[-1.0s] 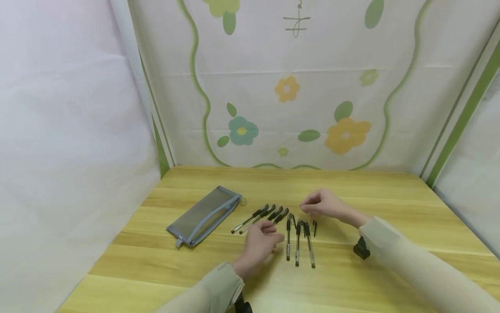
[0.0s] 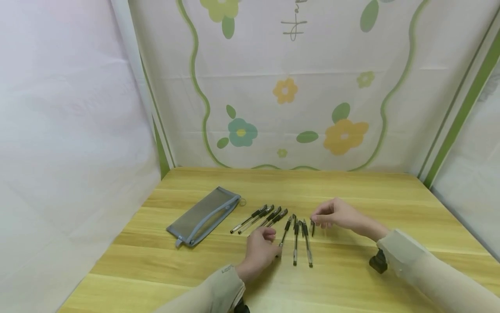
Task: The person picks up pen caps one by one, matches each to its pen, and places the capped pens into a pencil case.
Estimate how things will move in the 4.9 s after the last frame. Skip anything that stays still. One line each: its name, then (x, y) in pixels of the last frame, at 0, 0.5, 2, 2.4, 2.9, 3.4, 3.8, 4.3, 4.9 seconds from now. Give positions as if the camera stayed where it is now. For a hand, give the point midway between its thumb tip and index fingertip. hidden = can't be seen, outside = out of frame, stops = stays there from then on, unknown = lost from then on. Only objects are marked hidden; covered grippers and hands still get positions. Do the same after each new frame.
black gel pen with clear barrel: (284, 236) (283, 234) (278, 231) (276, 222) (270, 216) (268, 216) (267, 216) (264, 214) (262, 214)
left hand: (279, 247) (275, 248) (272, 239) (270, 234) (261, 229) (256, 231) (256, 231) (254, 230) (252, 230)
right hand: (314, 222) (313, 223) (312, 223) (310, 222) (307, 216) (298, 215) (296, 218) stops

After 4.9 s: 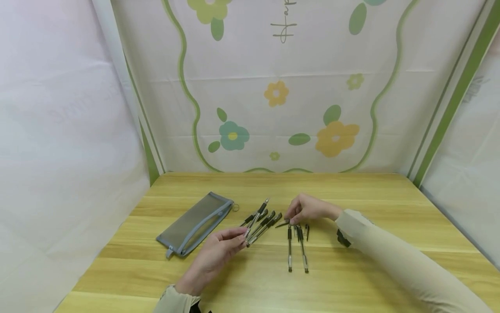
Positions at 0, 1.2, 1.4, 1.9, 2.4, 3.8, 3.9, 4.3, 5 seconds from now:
black gel pen with clear barrel: (255, 220) (255, 221) (255, 221) (255, 222) (255, 221) (268, 227) (269, 228) (271, 232) (269, 226)
pen cap with black clip: (283, 224) (281, 224) (281, 224) (285, 217) (293, 204) (307, 218) (306, 219) (303, 221) (294, 225)
right hand: (289, 223) (286, 224) (287, 224) (291, 219) (299, 207) (316, 216) (314, 216) (310, 219) (301, 225)

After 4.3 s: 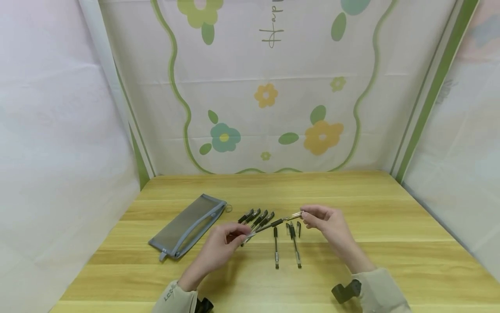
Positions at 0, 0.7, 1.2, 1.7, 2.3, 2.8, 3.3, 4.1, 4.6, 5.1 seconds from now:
pen cap with black clip: (295, 217) (287, 220) (285, 220) (293, 232) (292, 234) (292, 231) (292, 227) (286, 216) (279, 214) (276, 216)
left hand: (249, 237) (239, 225) (238, 224) (243, 236) (246, 238) (247, 236) (246, 234) (250, 240) (251, 246) (255, 252)
right hand: (302, 214) (293, 220) (292, 221) (302, 235) (301, 237) (300, 234) (301, 229) (292, 213) (284, 210) (280, 211)

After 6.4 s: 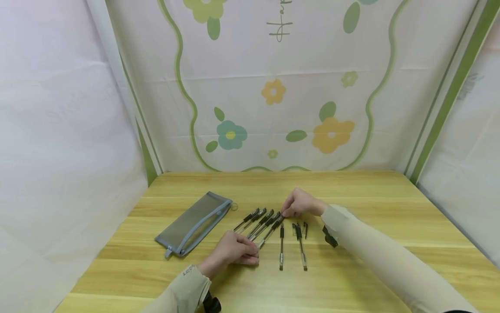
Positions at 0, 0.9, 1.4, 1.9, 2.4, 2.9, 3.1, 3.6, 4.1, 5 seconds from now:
left hand: (258, 253) (254, 251) (253, 250) (272, 241) (278, 249) (276, 248) (276, 250) (280, 255) (284, 260) (276, 262)
right hand: (284, 216) (285, 216) (287, 215) (293, 208) (320, 208) (321, 218) (320, 218) (319, 218) (313, 219) (302, 218)

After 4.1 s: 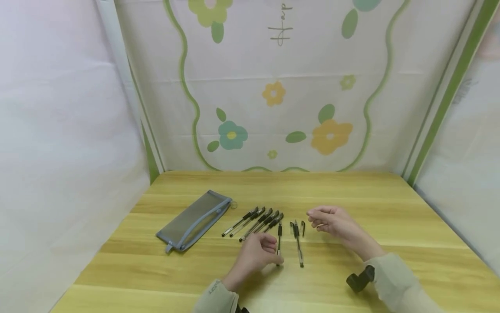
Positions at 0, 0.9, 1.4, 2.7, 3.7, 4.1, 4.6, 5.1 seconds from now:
black gel pen with clear barrel: (280, 243) (278, 239) (277, 240) (268, 225) stops
left hand: (281, 256) (273, 258) (270, 261) (254, 241) stops
right hand: (311, 217) (300, 216) (301, 217) (297, 220) (292, 227) (291, 227) (292, 227) (292, 223)

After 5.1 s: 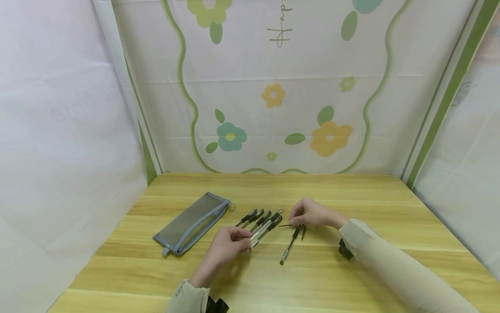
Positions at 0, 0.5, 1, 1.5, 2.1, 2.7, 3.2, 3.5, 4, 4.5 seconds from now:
pen cap with black clip: (287, 225) (287, 214) (293, 213) (300, 213) (303, 217) (302, 221) (300, 223) (298, 225) stops
right hand: (291, 225) (292, 216) (300, 213) (308, 213) (313, 218) (312, 219) (310, 221) (308, 221) (307, 223) (306, 224)

